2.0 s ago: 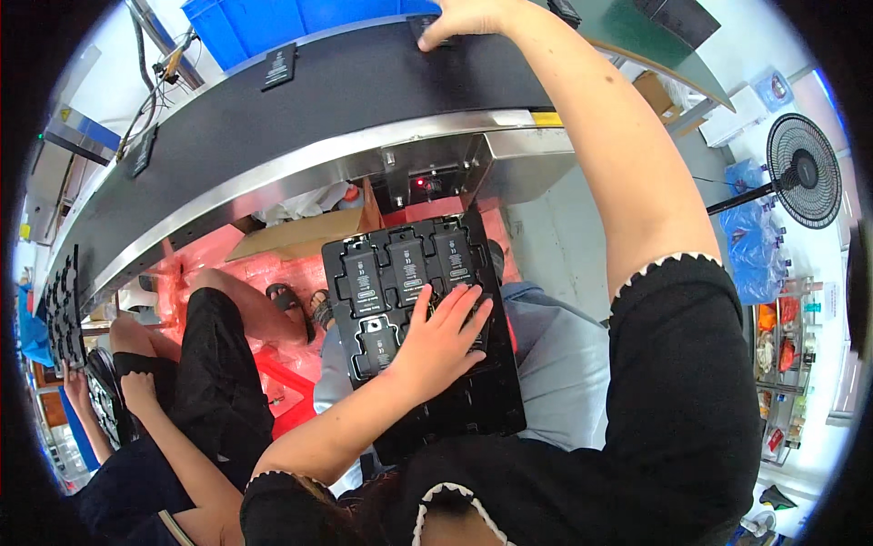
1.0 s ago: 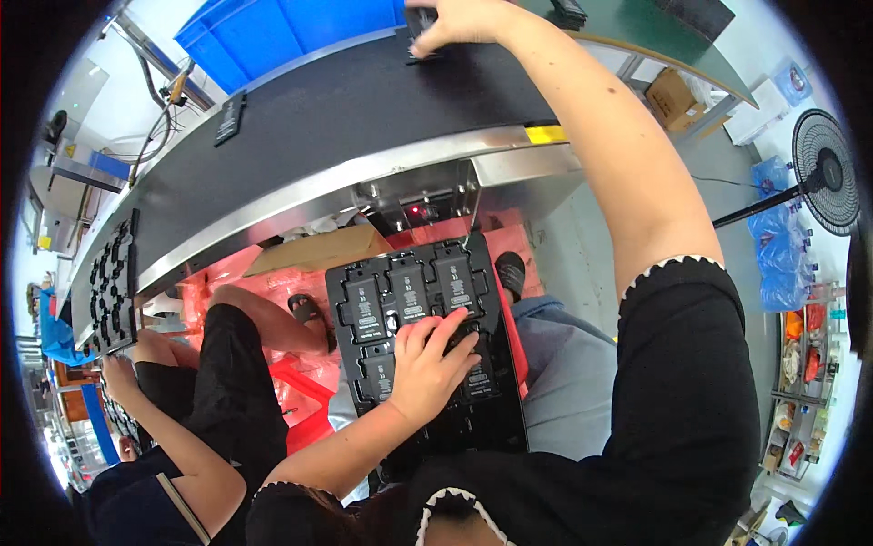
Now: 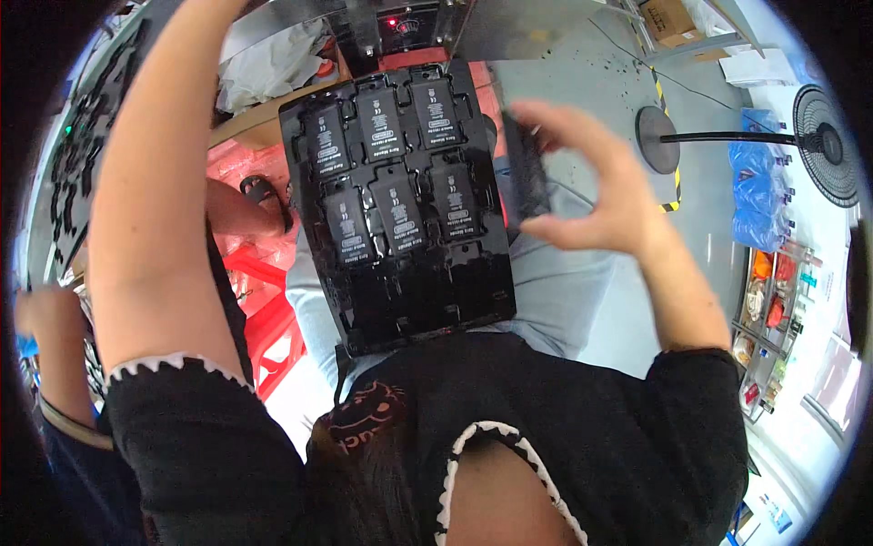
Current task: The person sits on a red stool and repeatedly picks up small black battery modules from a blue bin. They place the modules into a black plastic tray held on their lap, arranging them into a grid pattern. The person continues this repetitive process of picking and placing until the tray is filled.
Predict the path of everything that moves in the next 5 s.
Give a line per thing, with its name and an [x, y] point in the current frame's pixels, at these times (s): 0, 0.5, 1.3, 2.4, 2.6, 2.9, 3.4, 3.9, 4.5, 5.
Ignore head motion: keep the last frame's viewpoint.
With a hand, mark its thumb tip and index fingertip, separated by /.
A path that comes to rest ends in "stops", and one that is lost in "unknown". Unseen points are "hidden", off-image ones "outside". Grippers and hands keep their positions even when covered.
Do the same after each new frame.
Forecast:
black battery module: [531, 167] [503, 231] [476, 291] [476, 291] [476, 291] hidden hidden hidden hidden hidden
black battery module: [518, 171] [423, 294] [424, 299] [424, 299] [424, 299] hidden hidden hidden hidden hidden
black battery module: [289, 75] [368, 297] [375, 293] [376, 315] [376, 315] hidden hidden hidden hidden hidden
black plastic tray: [398, 205] [398, 205] [405, 223] [411, 295] [411, 295] hidden hidden hidden hidden hidden
black plastic tray: [89, 143] [89, 143] [89, 143] outside [387, 59] [392, 249] [408, 193] [398, 208] [406, 207] [406, 207]
left hand: outside [393, 316]/[355, 246] [390, 301]/[392, 273] [399, 217]/[399, 160] [240, 161]/[293, 119] [241, 230]/[270, 211] [317, 207]/[308, 179] [310, 222]/[287, 188] unknown
right hand: [533, 222]/[517, 106] [428, 318]/[405, 262] [492, 274]/[471, 246] [514, 53]/[498, 11] [406, 252]/[412, 195] [437, 194]/[470, 105] [483, 153]/[478, 149] outside unknown

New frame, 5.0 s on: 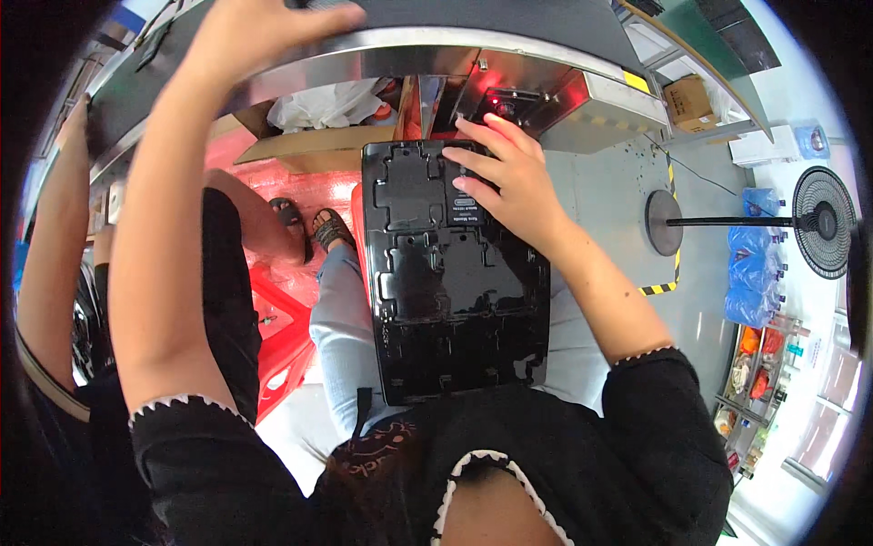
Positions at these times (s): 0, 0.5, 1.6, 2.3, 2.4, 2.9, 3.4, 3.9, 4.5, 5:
black battery module: [464, 194] [456, 211] [465, 190] stops
black battery module: [150, 49] [150, 49] [150, 49] [513, 68] [519, 178] [503, 189] [505, 193] [501, 186] [515, 192] [515, 192]
black battery module: hidden hidden [169, 28] outside outside outside [405, 274] [405, 276] [403, 274] [417, 282]
black battery module: hidden hidden [86, 109] [86, 109] [86, 109] [86, 109] [86, 109] [86, 109] [86, 109] outside
left hand: [330, 22]/outside [431, 211]/[421, 155] [412, 401]/[403, 374] [243, 2]/outside outside outside [406, 320]/[411, 239] [404, 315]/[411, 250] [403, 317]/[403, 257] outside
right hand: [464, 177]/[456, 152] [467, 211]/[464, 176] outside [547, 75]/[527, 38] [526, 167]/[503, 138] [503, 215]/[502, 183] [507, 187]/[504, 156] [499, 183]/[494, 153] [593, 17]/outside outside

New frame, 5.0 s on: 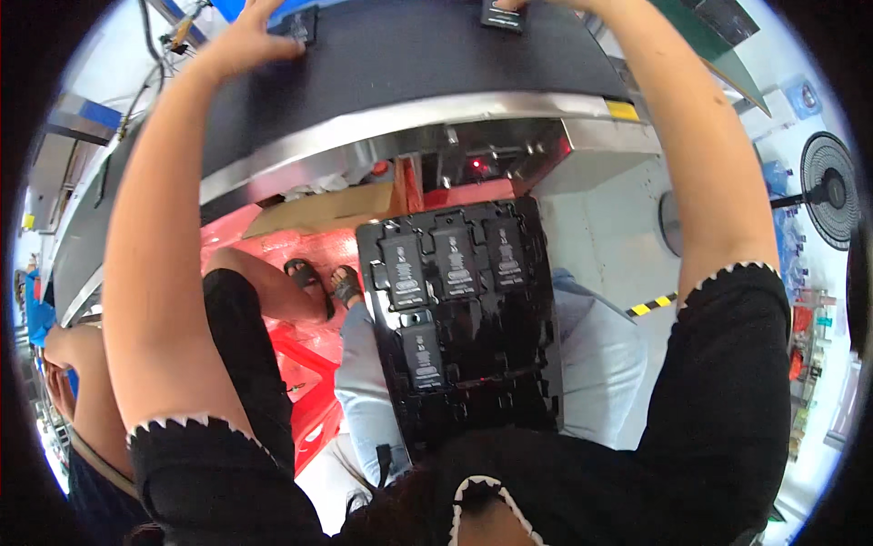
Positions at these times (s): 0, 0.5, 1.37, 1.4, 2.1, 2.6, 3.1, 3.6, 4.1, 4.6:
black battery module: [502, 14] [511, 328] [514, 329] stops
black battery module: [299, 27] [348, 126] [468, 354] [468, 354] [468, 350] stops
black battery module: [102, 180] [102, 180] [102, 180] [102, 180] [472, 2] [517, 173] [536, 385] [482, 403] stops
black battery module: hidden hidden [117, 193] [117, 193] [117, 193] [251, 307] [366, 373] [431, 401] [432, 408] hidden
black battery module: hidden hidden hidden hidden [156, 116] hidden hidden hidden outside [496, 154]
left hand: [283, 57]/outside [371, 116]/[383, 16] [467, 369]/[480, 306] [468, 369]/[479, 307] [521, 350]/[520, 304] [348, 29]/outside [466, 172]/[454, 68] [444, 443]/[439, 396] [429, 437]/[437, 400] [477, 426]/[491, 377]
right hand: [504, 5]/outside [527, 319]/[510, 299] [520, 325]/[520, 299] [520, 325]/[520, 300] [498, 9]/outside outside [551, 372]/[538, 353] [530, 347]/[522, 331] outside [642, 63]/[637, 53]

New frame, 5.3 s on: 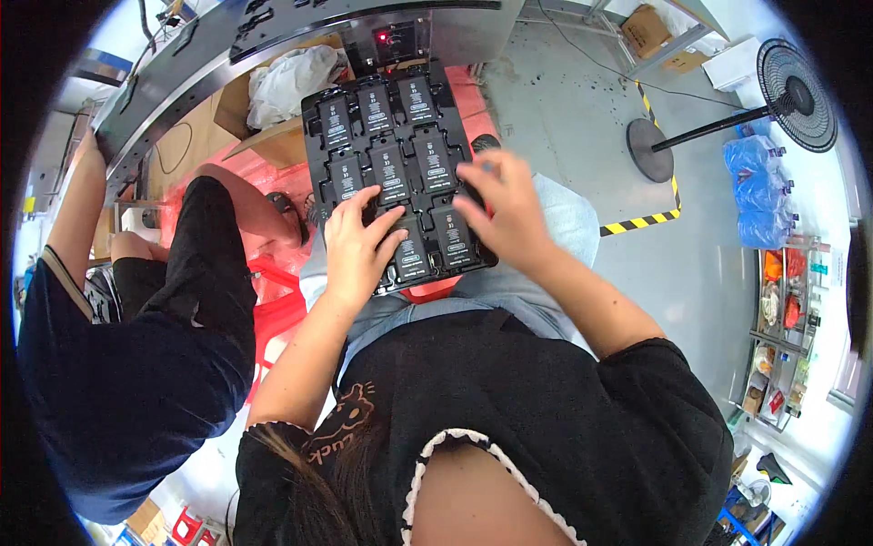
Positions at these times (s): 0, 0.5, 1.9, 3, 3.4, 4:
black plastic tray: [321, 16] outside [393, 186] [389, 174] stops
black battery module: [186, 37] [186, 37] [186, 37] [372, 105] stops
black battery module: [128, 93] [128, 93] [128, 93] outside [325, 121] [332, 118]
left hand: [397, 234]/[394, 210] [370, 284]/[352, 238] [323, 191]/[308, 173] [322, 24]/outside [324, 161]/[334, 104] [245, 14]/outside
right hand: [460, 208]/[461, 171] [501, 19]/outside outside [367, 99]/[359, 94] outside outside

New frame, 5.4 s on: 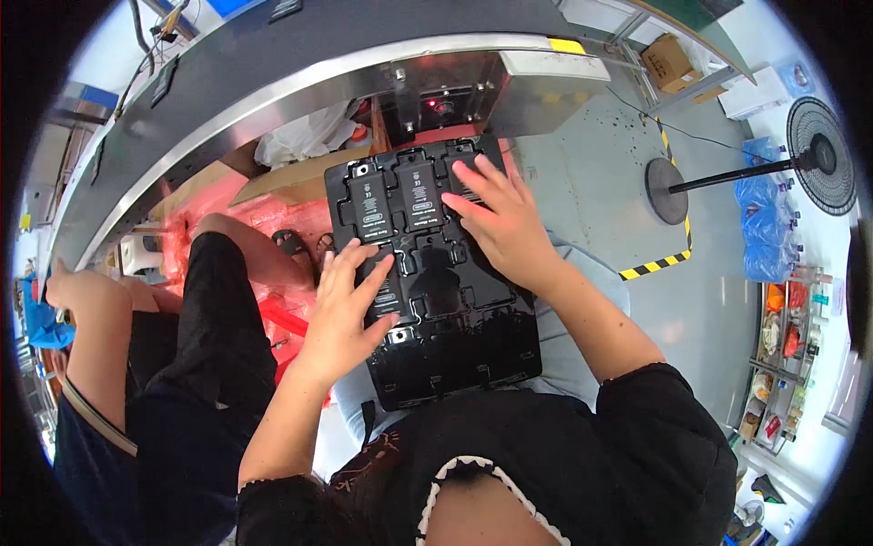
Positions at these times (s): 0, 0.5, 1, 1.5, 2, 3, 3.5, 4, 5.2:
black battery module: [286, 7] [352, 82] [430, 184] [491, 276] [487, 272] stops
black battery module: [164, 82] [164, 82] [240, 140] [339, 215] [425, 280] [427, 280] [435, 281] stops
black battery module: [98, 161] [98, 161] [98, 161] [98, 161] [98, 161] outside outside [488, 297] [453, 357]
black battery module: hidden hidden [115, 147] [115, 147] [115, 147] [115, 147] [277, 6] hidden [408, 369]
left hand: [388, 320]/[391, 258] [396, 327]/[394, 265] [352, 240]/[350, 199] outside [427, 319]/[436, 239] [438, 297]/[442, 251] [264, 37]/outside [301, 107]/[295, 32] [369, 360]/[360, 319]
right hand: [466, 221]/[450, 197] outside outside [487, 267]/[474, 239] [478, 258]/[469, 241] [493, 132]/[485, 89] outside [494, 290]/[476, 258] outside

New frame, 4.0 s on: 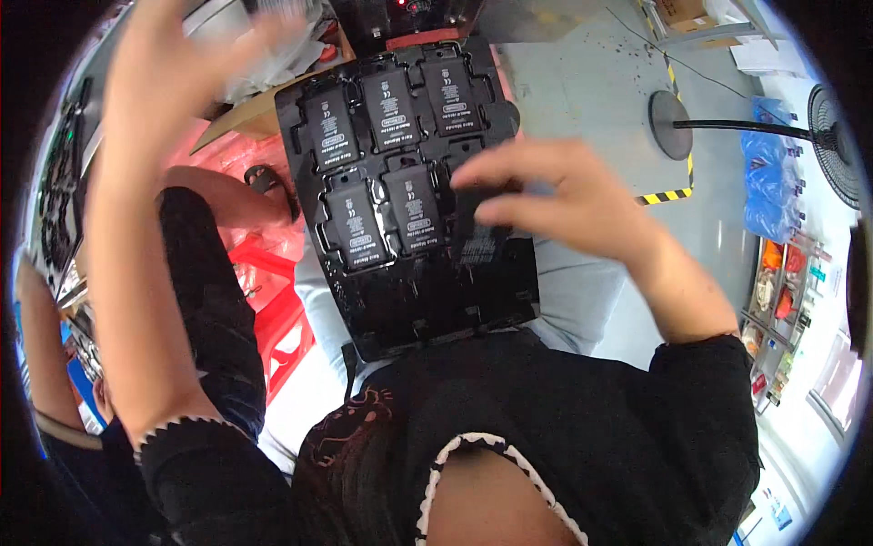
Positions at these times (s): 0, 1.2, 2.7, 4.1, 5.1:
black battery module: [480, 227] [439, 293] [439, 293] hidden hidden
black plastic tray: [68, 157] [68, 157] [343, 351] [336, 265] [414, 174]
left hand: [243, 18]/outside [345, 297]/[332, 251] [217, 368]/[242, 340] [227, 307]/[247, 287] [254, 181]/[240, 130]

